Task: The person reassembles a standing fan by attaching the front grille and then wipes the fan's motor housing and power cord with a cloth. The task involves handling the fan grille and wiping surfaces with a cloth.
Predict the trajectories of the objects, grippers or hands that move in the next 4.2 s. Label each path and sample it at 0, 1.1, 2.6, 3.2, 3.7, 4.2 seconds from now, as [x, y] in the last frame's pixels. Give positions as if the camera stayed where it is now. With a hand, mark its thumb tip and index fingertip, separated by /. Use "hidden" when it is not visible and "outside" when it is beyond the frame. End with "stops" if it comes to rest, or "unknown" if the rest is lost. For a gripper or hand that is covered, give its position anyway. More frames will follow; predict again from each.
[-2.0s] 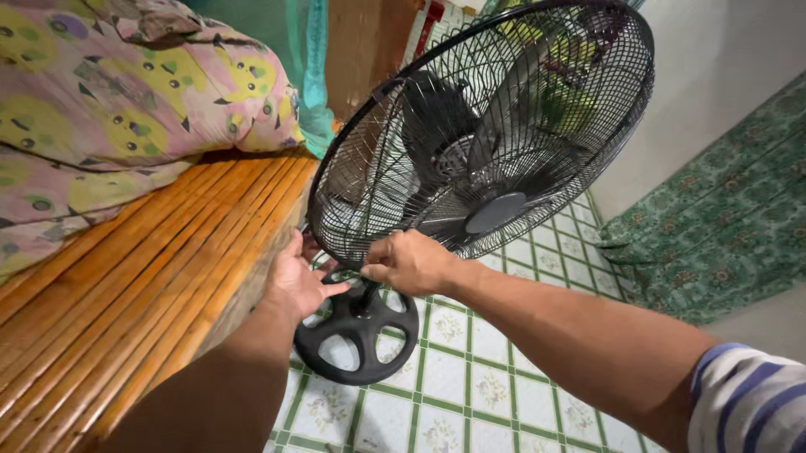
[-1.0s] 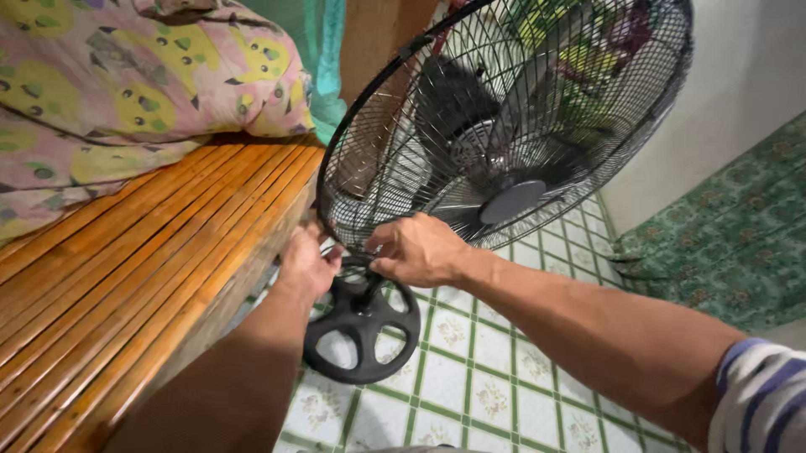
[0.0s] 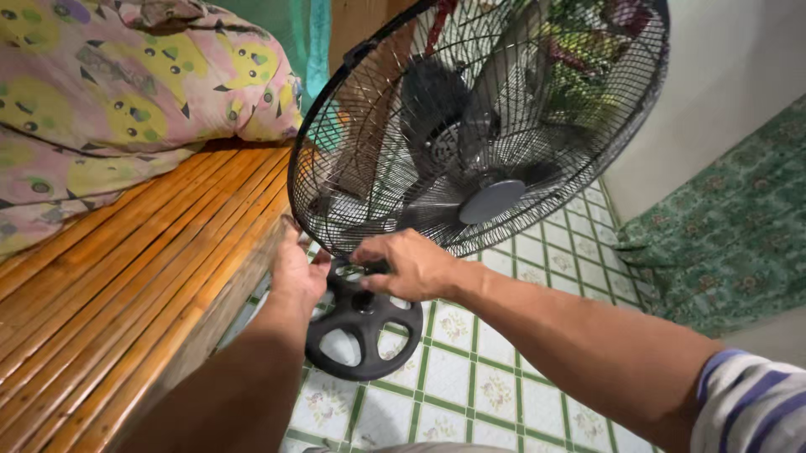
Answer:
black wire fan grille: [484, 131] [475, 142] [534, 144] [564, 146] [632, 122] [615, 113]
left hand: [284, 218]/[302, 219] [457, 249]/[445, 252] [585, 211]/[561, 210] [576, 193]/[564, 206] [652, 117]/[687, 85] [629, 100]/[655, 73]
right hand: [370, 287]/[361, 261] [589, 264]/[574, 255] [599, 169]/[586, 175] [542, 169]/[545, 194] [541, 169]/[538, 192] [542, 148]/[542, 196]

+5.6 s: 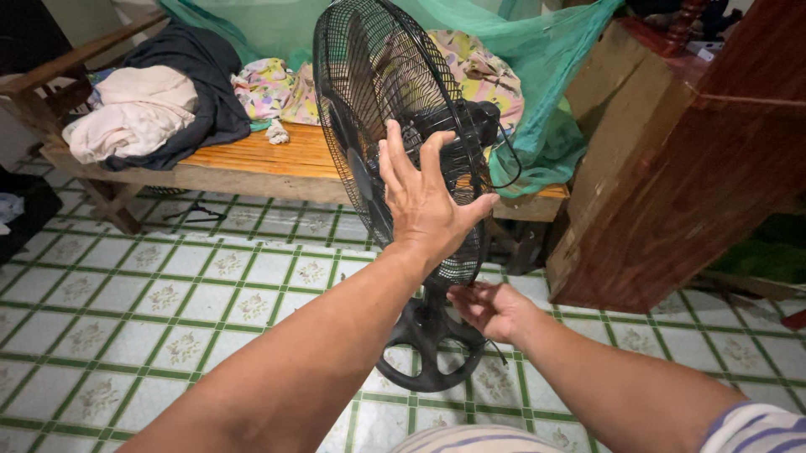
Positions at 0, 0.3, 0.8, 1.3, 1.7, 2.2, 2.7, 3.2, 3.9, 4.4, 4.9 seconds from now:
black wire fan grille: [380, 145] [380, 143] [380, 148] [364, 144] [364, 144] [364, 144] [366, 149] [351, 153] stops
left hand: [493, 202]/[446, 131] [490, 203]/[441, 133] [375, 230]/[369, 202] [336, 263]/[350, 249] [349, 254]/[358, 262] [350, 240]/[368, 259] [328, 206]/[367, 245] [305, 192]/[366, 221] [315, 191]/[372, 212] stops
right hand: [475, 287]/[467, 286] [474, 286]/[464, 285] [471, 285]/[455, 287] [470, 290]/[454, 285] [449, 307]/[434, 301] [432, 291]/[410, 287] [421, 272]/[399, 257] [407, 254]/[384, 244] [411, 256]/[393, 243] [399, 257]/[389, 251] [400, 259]/[385, 252]

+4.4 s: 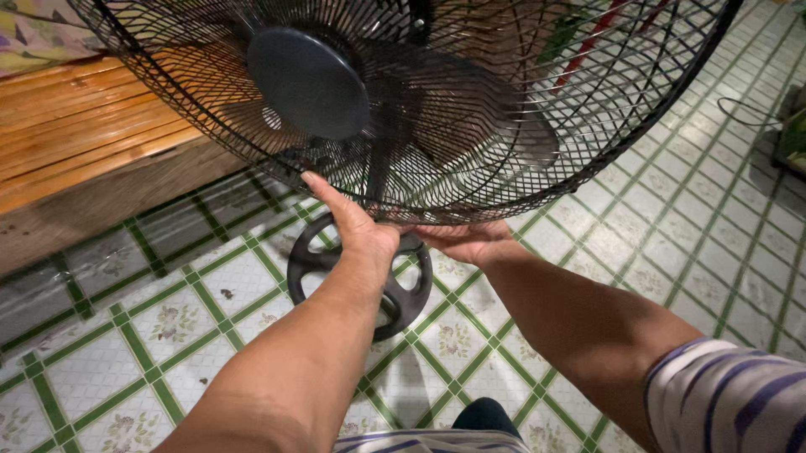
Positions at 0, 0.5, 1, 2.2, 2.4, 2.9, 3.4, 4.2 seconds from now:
black wire fan grille: [375, 83] [375, 85] [391, 52] [391, 52] [401, 67] [399, 75] [398, 77] [414, 95]
left hand: [301, 178]/[358, 158] [302, 179]/[362, 159] [264, 182]/[315, 196] [188, 92]/[241, 128] [169, 87]/[254, 122] [123, 71]/[219, 98] [194, 118]/[211, 93] [191, 114]/[203, 91]
right hand: [452, 193]/[427, 196] [456, 194]/[429, 199] [486, 202]/[434, 202] [386, 206]/[344, 193] [371, 214]/[330, 192] [355, 199]/[321, 177] [348, 184]/[319, 164] [358, 191]/[331, 166]

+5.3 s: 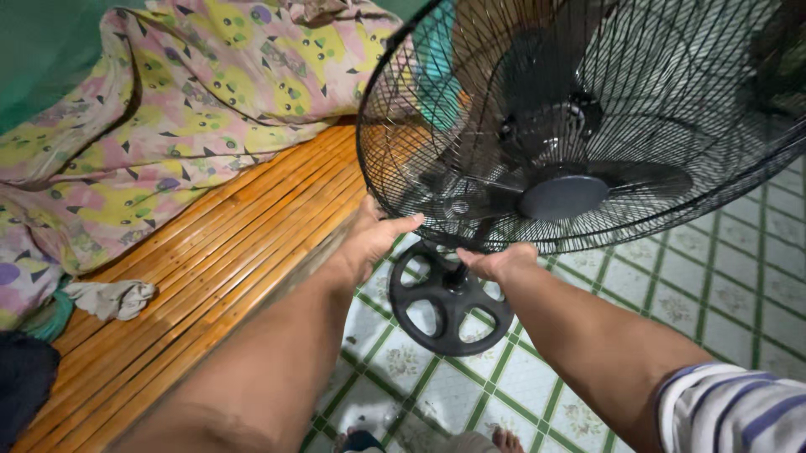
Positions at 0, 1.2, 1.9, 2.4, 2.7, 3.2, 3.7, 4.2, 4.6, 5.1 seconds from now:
black wire fan grille: [567, 132] [566, 154] stops
small white cloth: [111, 298] [111, 298] [111, 298] [91, 327] [106, 311] [266, 255] [554, 290] outside outside outside
left hand: [421, 220]/[397, 195] [445, 229]/[402, 160] [226, 275]/[199, 229] [155, 341]/[143, 326] [159, 330]/[151, 322] [268, 271]/[269, 261] [555, 270]/[541, 247] outside/[779, 268] outside [784, 162]/[746, 147]
right hand: [526, 248]/[489, 262] [454, 165]/[455, 196] [250, 203]/[277, 204] [199, 263]/[225, 262] [240, 267]/[266, 268] [277, 282]/[290, 256] [555, 300]/[549, 284] outside outside outside

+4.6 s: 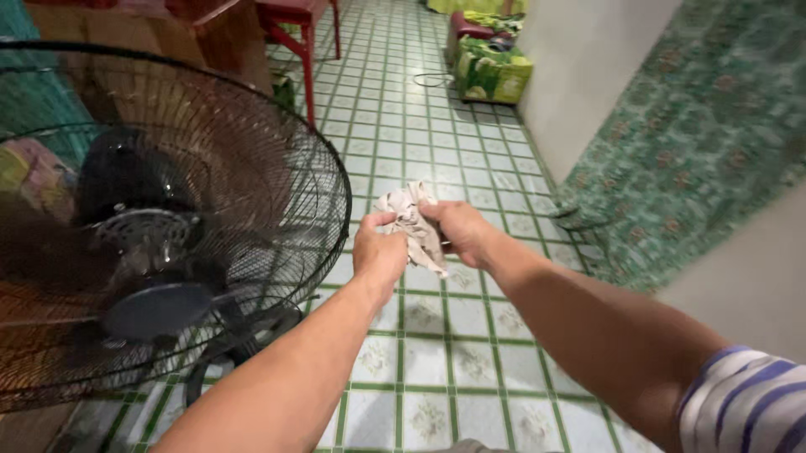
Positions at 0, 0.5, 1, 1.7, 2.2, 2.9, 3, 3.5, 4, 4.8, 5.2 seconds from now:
small white cloth: [413, 223] [427, 150] [369, 107] [265, 107] [170, 106] [104, 173] [101, 182] [97, 164] [106, 68] [120, 100] [92, 139]
black power cord: [191, 152] [191, 152] [191, 152] [191, 152] [191, 152] [144, 196] [143, 207] [134, 183] [161, 93] [209, 112] [202, 152]
left hand: [402, 238]/[393, 217] [398, 163]/[372, 157] [358, 108]/[350, 118] [254, 115]/[250, 121] [178, 103]/[160, 109] [151, 139]/[136, 148] [151, 142]/[133, 152] [154, 149]/[151, 156] [167, 130]/[165, 137] [180, 73]/[165, 78] [181, 72]/[169, 79]
right hand: [422, 205]/[415, 218] [419, 131]/[418, 144] [359, 94]/[354, 105] [249, 101]/[250, 109] [161, 92]/[147, 93] [100, 164]/[45, 170] [90, 178]/[71, 186] [79, 158]/[78, 161] [102, 50]/[107, 68] [108, 73]/[101, 80] [77, 113]/[78, 121]

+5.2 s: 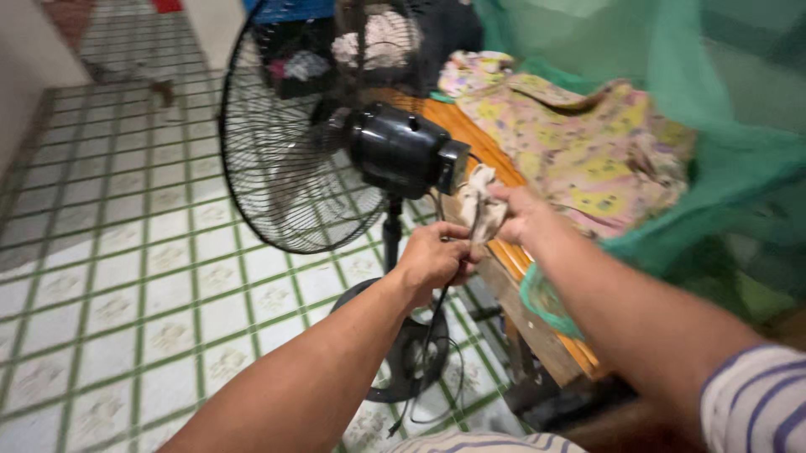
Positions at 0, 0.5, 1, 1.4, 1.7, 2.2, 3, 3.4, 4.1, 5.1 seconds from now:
small white cloth: [480, 204] [484, 192] [497, 192] [484, 223] [507, 228] [518, 261] [525, 250] [485, 215] [456, 182] [463, 210]
black power cord: [442, 296] [449, 275] [469, 285] [470, 293] [506, 310] [521, 335] [495, 313] [463, 290] [456, 253] [436, 283]
left hand: [469, 246]/[470, 236] [467, 246]/[471, 242] [488, 251]/[493, 250] [487, 250]/[489, 253] [505, 293]/[515, 300] [489, 222]/[505, 239] [510, 226]/[510, 236] [486, 231]/[486, 249] [450, 264]/[441, 242] [459, 249]/[461, 240]
right hand: [489, 185]/[478, 184] [491, 171]/[479, 175] [506, 165]/[498, 166] [494, 213]/[494, 202] [512, 213]/[502, 199] [526, 232]/[505, 234] [534, 225]/[524, 226] [492, 187]/[478, 191] [461, 163]/[474, 157] [478, 190]/[482, 186]

